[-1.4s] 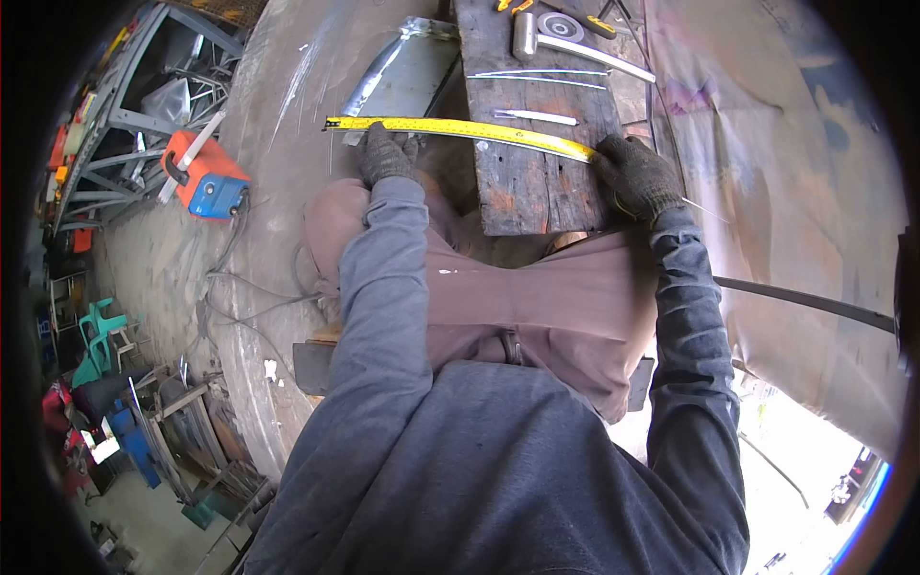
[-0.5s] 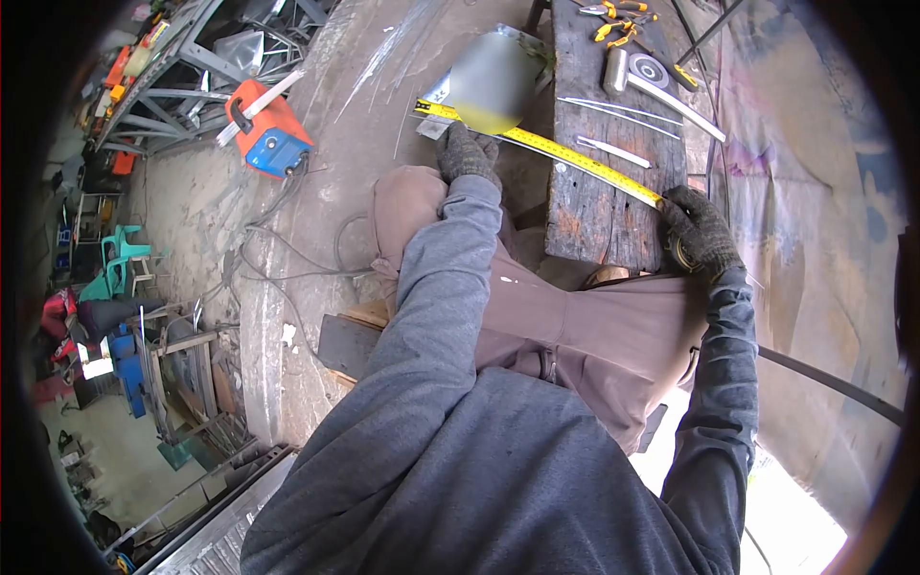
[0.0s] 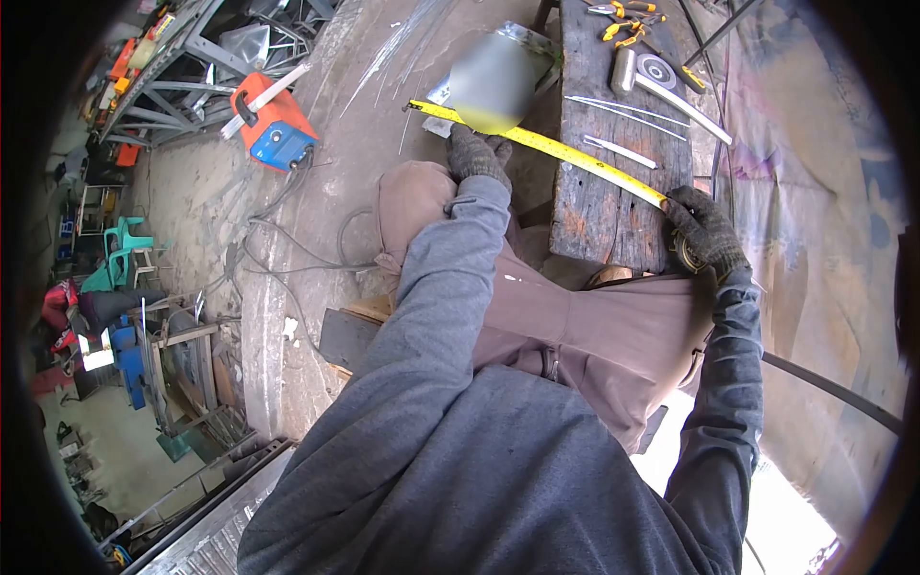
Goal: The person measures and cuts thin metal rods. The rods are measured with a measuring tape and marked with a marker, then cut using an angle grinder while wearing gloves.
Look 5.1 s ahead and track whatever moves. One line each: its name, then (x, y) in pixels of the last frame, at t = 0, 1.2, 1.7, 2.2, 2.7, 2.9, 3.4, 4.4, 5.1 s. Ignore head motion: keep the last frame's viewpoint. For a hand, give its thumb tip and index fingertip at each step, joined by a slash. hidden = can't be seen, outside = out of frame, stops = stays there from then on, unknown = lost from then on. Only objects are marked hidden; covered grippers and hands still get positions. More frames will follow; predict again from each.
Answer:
left hand: (455, 120)/(471, 119) (445, 122)/(468, 118) (460, 115)/(459, 117) (453, 122)/(461, 119) (456, 120)/(473, 117) (454, 121)/(468, 116) (500, 111)/(478, 99) (523, 154)/(531, 139) (521, 153)/(529, 141)

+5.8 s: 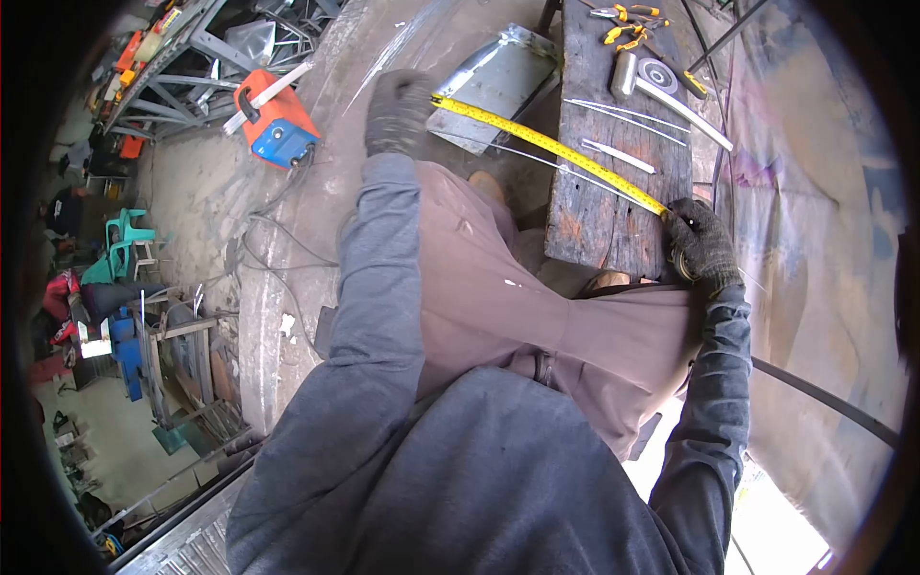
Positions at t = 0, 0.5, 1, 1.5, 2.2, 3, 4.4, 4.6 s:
long thin metal rod: (553, 165) (556, 160) hidden hidden (590, 165) (632, 194) (640, 199) (637, 199)
left hand: (431, 81)/(423, 77) (427, 124)/(435, 127) (451, 110)/(457, 109) (456, 108)/(459, 108) (451, 108)/(454, 110) (444, 113)/(448, 114) (611, 185)/(611, 171) (611, 183)/(610, 171)
right hand: (669, 220)/(672, 218) (672, 219)/(673, 215) (668, 221)/(670, 215) (669, 217)/(672, 215) (671, 215)/(679, 214) (676, 211)/(681, 206) (680, 213)/(686, 209) (680, 216)/(691, 211)

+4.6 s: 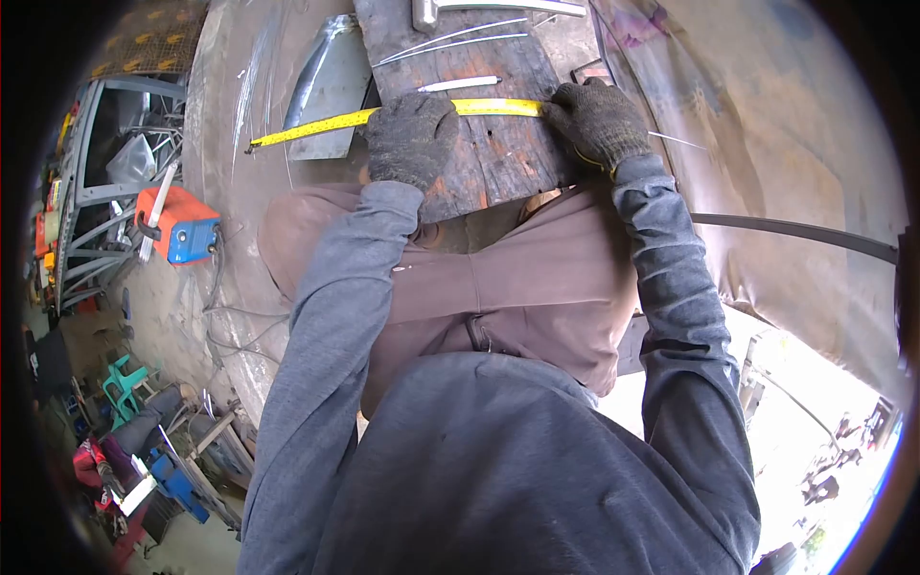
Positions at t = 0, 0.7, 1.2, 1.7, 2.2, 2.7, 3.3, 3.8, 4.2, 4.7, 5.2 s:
yellow and black tape measure: (582, 149) hidden hidden (590, 138) (590, 128) (602, 139) stops
long thin metal rod: (496, 116) (486, 115) (475, 116) (481, 116) (474, 116) (473, 115) (467, 117) (467, 117) (478, 116) stops
white marker pen: (460, 83) (445, 86) (503, 79) (494, 159) (512, 151) (532, 142) (527, 150) (528, 144) (530, 145) (526, 151) (523, 150)
clear purplish marker cap: (428, 88) (425, 90) (486, 77) (478, 156) stops
right hand: (546, 109)/(562, 97) (453, 80)/(453, 59) (500, 86)/(497, 60) (493, 168)/(497, 152) (533, 170)/(527, 138) (502, 158)/(512, 105) (494, 148)/(503, 122) (501, 137)/(504, 116) (501, 137)/(516, 120) (498, 147)/(512, 127) (496, 147)/(511, 130)

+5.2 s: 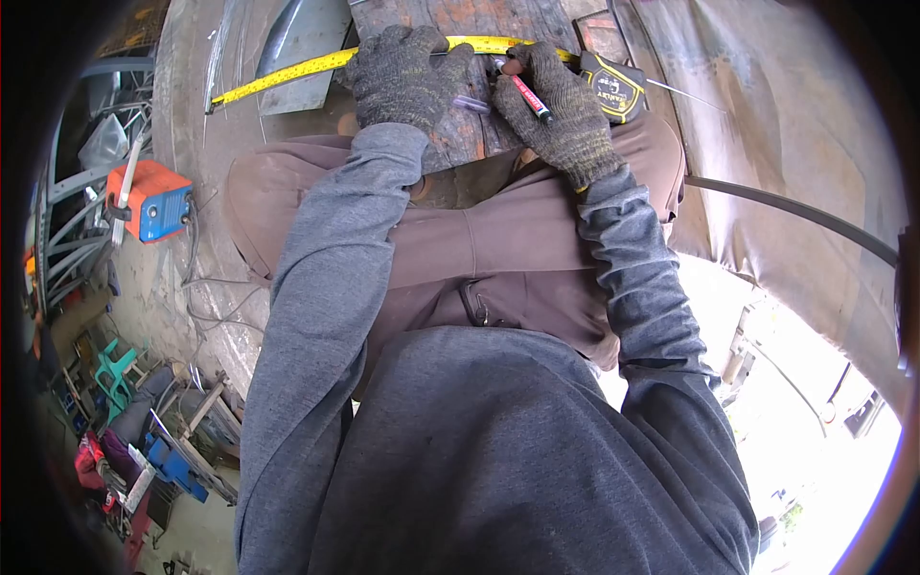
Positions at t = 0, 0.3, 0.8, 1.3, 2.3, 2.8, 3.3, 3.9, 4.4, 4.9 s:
white marker pen: (528, 95) (528, 94) (528, 94) (528, 95) (528, 94) (529, 93) (520, 133) (537, 118) (584, 109) (554, 102)
clear purplish marker cap: (470, 103) (470, 103) (470, 103) (470, 103) (470, 103) (470, 103) (470, 103) (487, 81) (500, 88) (513, 96)
left hand: (463, 54)/(437, 43) (462, 56)/(436, 45) (464, 56)/(436, 44) (465, 56)/(437, 44) (463, 57)/(436, 42) (462, 56)/(436, 42) (459, 56)/(436, 44) (468, 85)/(465, 59) (470, 91)/(480, 66) (495, 106)/(496, 84)

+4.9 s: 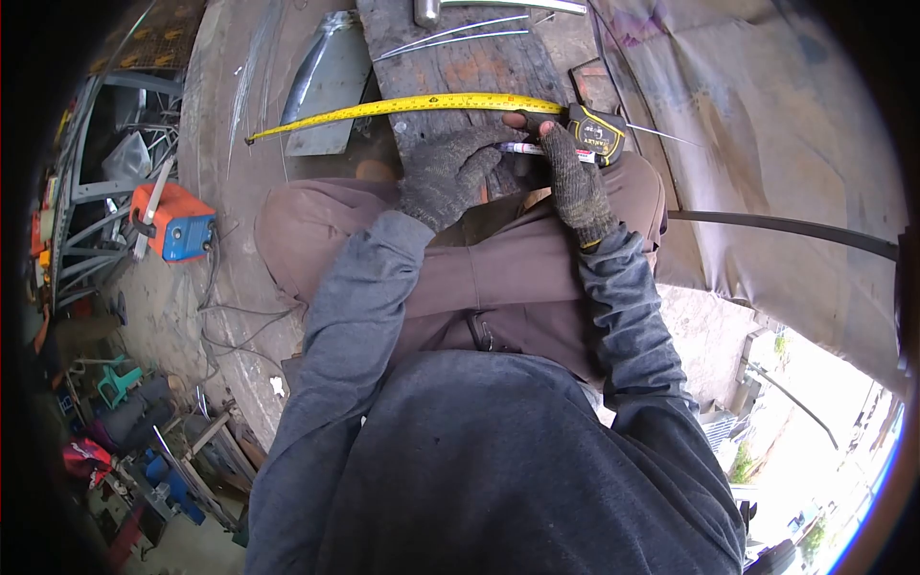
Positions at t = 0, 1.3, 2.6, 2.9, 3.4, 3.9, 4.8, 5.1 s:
yellow and black tape measure: (597, 135) (571, 123) (506, 74) (478, 34) (486, 31) stops
long thin metal rod: (482, 109) (482, 109) (482, 109) (482, 109) (482, 109) (543, 109) (566, 88) (545, 85)
white marker pen: (546, 151) (507, 146) (507, 146) (501, 131) (430, 19) (422, 36) stops
clear purplish marker cap: (512, 147) (394, 51) stops
left hand: (497, 157)/(497, 137) (471, 142)/(454, 105) (473, 144)/(457, 105) (468, 149)/(468, 124) (406, 40)/(392, 31) (434, 120)/(428, 105) (505, 97)/(498, 90) (504, 100)/(498, 90)
right hand: (546, 124)/(510, 125) (546, 94)/(553, 85) (467, 63)/(475, 37) (460, 27)/outside (677, 209)/(684, 199) (683, 259)/(687, 256) (569, 235)/(581, 240) (559, 234)/(570, 240)

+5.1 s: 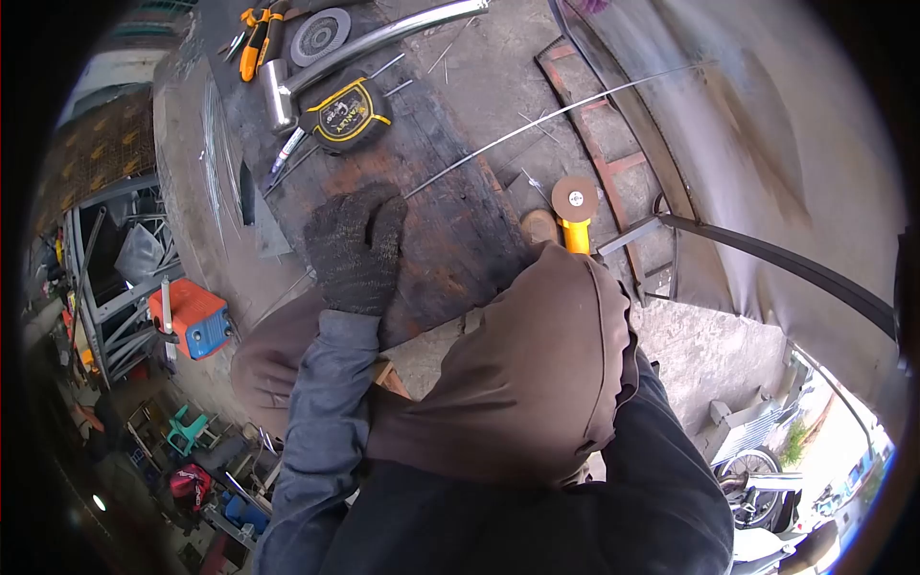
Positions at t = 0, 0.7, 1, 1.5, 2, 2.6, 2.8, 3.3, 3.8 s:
long thin metal rod: (438, 174) (400, 220) (408, 230) (391, 244) (367, 232) (365, 231) (375, 222) (407, 209) (423, 199)
yellow angle grinder: (576, 233) (638, 240) (787, 361) (857, 329) (549, 38) (473, 63) (502, 62) (786, 225) (617, 216)
left hand: (399, 208)/(388, 196) (405, 201)/(398, 184) (406, 202)/(395, 180) (442, 242)/(420, 197) (436, 240)/(416, 192) (460, 241)/(418, 184) (456, 236)/(415, 177) (423, 191)/(419, 168) (433, 181)/(427, 157)
right hand: (559, 264)/(576, 263) (626, 283)/(625, 282) (733, 376)/(770, 332) (827, 319)/(858, 256) (468, 44)/(501, 33) (403, 83)/(438, 63) (431, 76)/(478, 47) (753, 232)/(763, 199) (584, 250)/(621, 206)

